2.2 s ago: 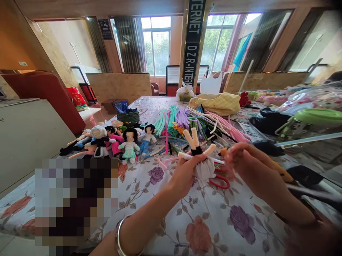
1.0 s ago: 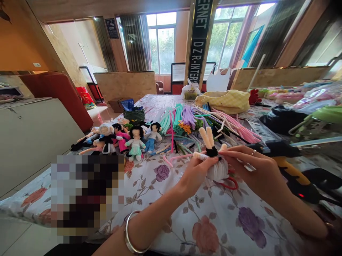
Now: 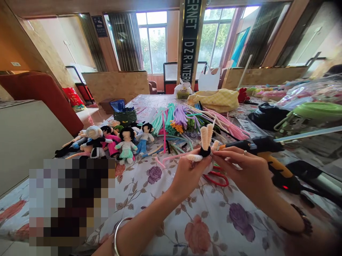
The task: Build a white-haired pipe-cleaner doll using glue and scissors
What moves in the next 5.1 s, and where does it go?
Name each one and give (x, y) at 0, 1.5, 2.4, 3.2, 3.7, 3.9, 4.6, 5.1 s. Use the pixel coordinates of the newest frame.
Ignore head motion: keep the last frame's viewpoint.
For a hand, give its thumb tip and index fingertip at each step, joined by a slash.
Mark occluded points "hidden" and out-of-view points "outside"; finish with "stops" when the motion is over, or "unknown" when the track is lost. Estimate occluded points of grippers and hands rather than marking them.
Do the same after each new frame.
white-haired pipe-cleaner doll: (206, 156) (204, 158) (205, 157) (207, 157) (205, 158) (203, 159) (208, 169) (206, 169)
white pipe cleaner: (230, 165) (216, 165) (218, 157) (226, 158) (279, 183) (279, 183) (273, 150) (269, 147)
left hand: (212, 155)/(220, 151) (214, 157)/(209, 154) (211, 155)/(210, 153) (211, 153)/(211, 158) (207, 155)/(213, 160) (207, 156)/(211, 161) (217, 171)/(217, 172) (214, 171)/(214, 172)
right hand: (215, 157)/(213, 157) (212, 158)/(213, 154) (215, 156)/(213, 156) (217, 155)/(221, 147) (221, 158)/(214, 153) (222, 157)/(214, 153) (227, 167)/(214, 167) (216, 164)/(215, 170)

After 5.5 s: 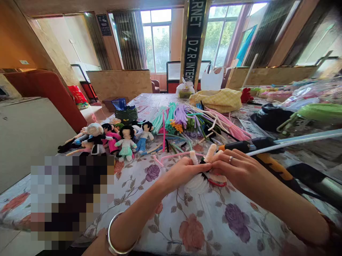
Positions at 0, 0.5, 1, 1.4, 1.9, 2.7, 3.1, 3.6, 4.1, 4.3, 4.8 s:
white-haired pipe-cleaner doll: (203, 168) (200, 162) (197, 153) (199, 155) (205, 163) (204, 161) (200, 155) (201, 156) (199, 160) (199, 160) (202, 157)
white pipe cleaner: (267, 149) (268, 160) (211, 160) (212, 163) hidden hidden (209, 157) (209, 159) (223, 162) (224, 163) (212, 156)
left hand: (213, 166)/(215, 172) (209, 155)/(201, 171) (205, 152)/(206, 155) (209, 158)/(208, 153) (205, 165)/(212, 173) (213, 171)/(214, 163) (202, 147)/(195, 149) (201, 147)/(203, 152) (208, 155)/(199, 152) (208, 156)/(198, 151) (208, 160)/(204, 149)
right hand: (215, 169)/(210, 169) (216, 166)/(210, 161) (216, 156)/(212, 159) (213, 158)/(209, 169) (216, 161)/(206, 162) (213, 163)/(211, 164) (210, 156)/(206, 160) (209, 159)/(212, 160) (208, 162)/(211, 155) (209, 162)/(210, 155) (214, 155)/(219, 154)

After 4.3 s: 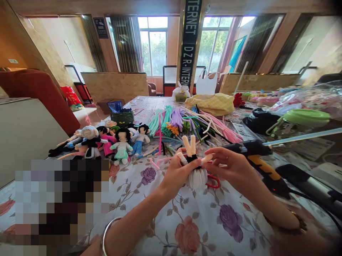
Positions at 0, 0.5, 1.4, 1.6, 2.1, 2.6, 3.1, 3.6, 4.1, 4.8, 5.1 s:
white-haired pipe-cleaner doll: (194, 163) (197, 159) (202, 158) (203, 158) (203, 159) (203, 160) (203, 160) (204, 164) (204, 164) (195, 153) (193, 154)
white pipe cleaner: (218, 165) (206, 158) (209, 162) (210, 162) (210, 163) (211, 164) (221, 176) (237, 199) (219, 185) (211, 166) (207, 158)
left hand: (203, 158)/(193, 154) (203, 162)/(199, 151) (209, 168)/(209, 155) (209, 169)/(211, 157) (207, 168)/(210, 157) (205, 170)/(208, 160) (206, 171)/(207, 159) (208, 177)/(210, 163) (206, 176)/(207, 164) (198, 161)/(199, 151) (196, 156)/(196, 151)
right hand: (204, 165)/(205, 157) (209, 158)/(213, 156) (210, 159)/(216, 154) (210, 160)/(215, 155) (208, 166)/(207, 164) (208, 169)/(215, 174) (211, 156)/(222, 173) (208, 165)/(214, 179) (209, 168)/(203, 174) (209, 157)/(207, 169) (205, 163)/(206, 166)

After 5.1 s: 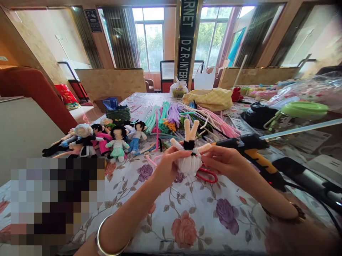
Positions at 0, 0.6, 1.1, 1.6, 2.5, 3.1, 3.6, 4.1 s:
white-haired pipe-cleaner doll: (189, 150) (191, 156) (193, 161) (190, 155) (184, 151) (185, 153) (190, 159) (192, 164)
white pipe cleaner: (203, 154) (254, 167) (259, 146) (223, 163) (205, 171) (204, 161) (208, 164) (249, 150)
left hand: (192, 152)/(192, 147) (198, 156)/(195, 154) (200, 163)/(197, 157) (200, 158)/(197, 150) (191, 147)/(186, 146) (191, 149)/(189, 150) (197, 157)/(196, 156) (202, 166)/(199, 156)
right hand: (201, 159)/(202, 162) (208, 154)/(201, 157) (210, 158)/(204, 157) (206, 155)/(205, 160) (203, 160)/(190, 151) (204, 156)/(201, 157) (207, 151)/(205, 159) (208, 157)/(203, 157)

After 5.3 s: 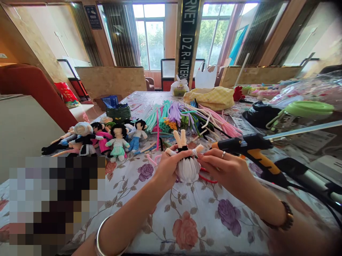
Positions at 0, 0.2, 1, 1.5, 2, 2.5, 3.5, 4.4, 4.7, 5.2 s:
white-haired pipe-cleaner doll: (185, 154) (184, 153) (191, 161) (191, 170) (187, 160) (185, 156) (190, 160) (192, 165) stops
white pipe cleaner: (259, 180) (206, 169) (207, 162) (205, 168) (249, 162) (202, 156) (202, 159) (205, 163) (237, 200) (238, 207)
left hand: (194, 150)/(186, 147) (192, 150)/(187, 147) (201, 161)/(200, 153) (204, 172)/(203, 161) (200, 159)/(192, 153) (196, 152)/(187, 148) (201, 152)/(196, 151) (205, 161)/(203, 156) (206, 161)/(204, 158) (207, 164)/(204, 158)
right hand: (202, 160)/(197, 163) (202, 160)/(196, 161) (208, 154)/(205, 163) (207, 163)/(205, 166) (205, 159)/(203, 160) (200, 159)/(202, 167) (202, 159)/(204, 158) (203, 166)/(203, 171) (203, 167)/(199, 169) (203, 169)/(198, 166)

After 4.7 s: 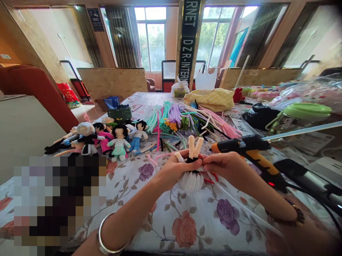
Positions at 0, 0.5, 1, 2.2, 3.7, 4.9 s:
white-haired pipe-cleaner doll: (192, 165) (192, 166) (191, 166) (199, 159) (187, 157) (187, 163)
white pipe cleaner: (235, 199) (236, 206) (232, 207) (232, 200) (204, 158) (247, 151)
left hand: (205, 161)/(203, 158) (207, 164)/(204, 158) (198, 150)/(201, 157) (179, 138)/(200, 145) (198, 155)/(195, 158) (202, 162)/(199, 162)
right hand: (202, 167)/(198, 169) (202, 169)/(198, 166) (200, 166)/(196, 167) (210, 157)/(203, 160) (202, 159)/(202, 163) (213, 163)/(203, 159)

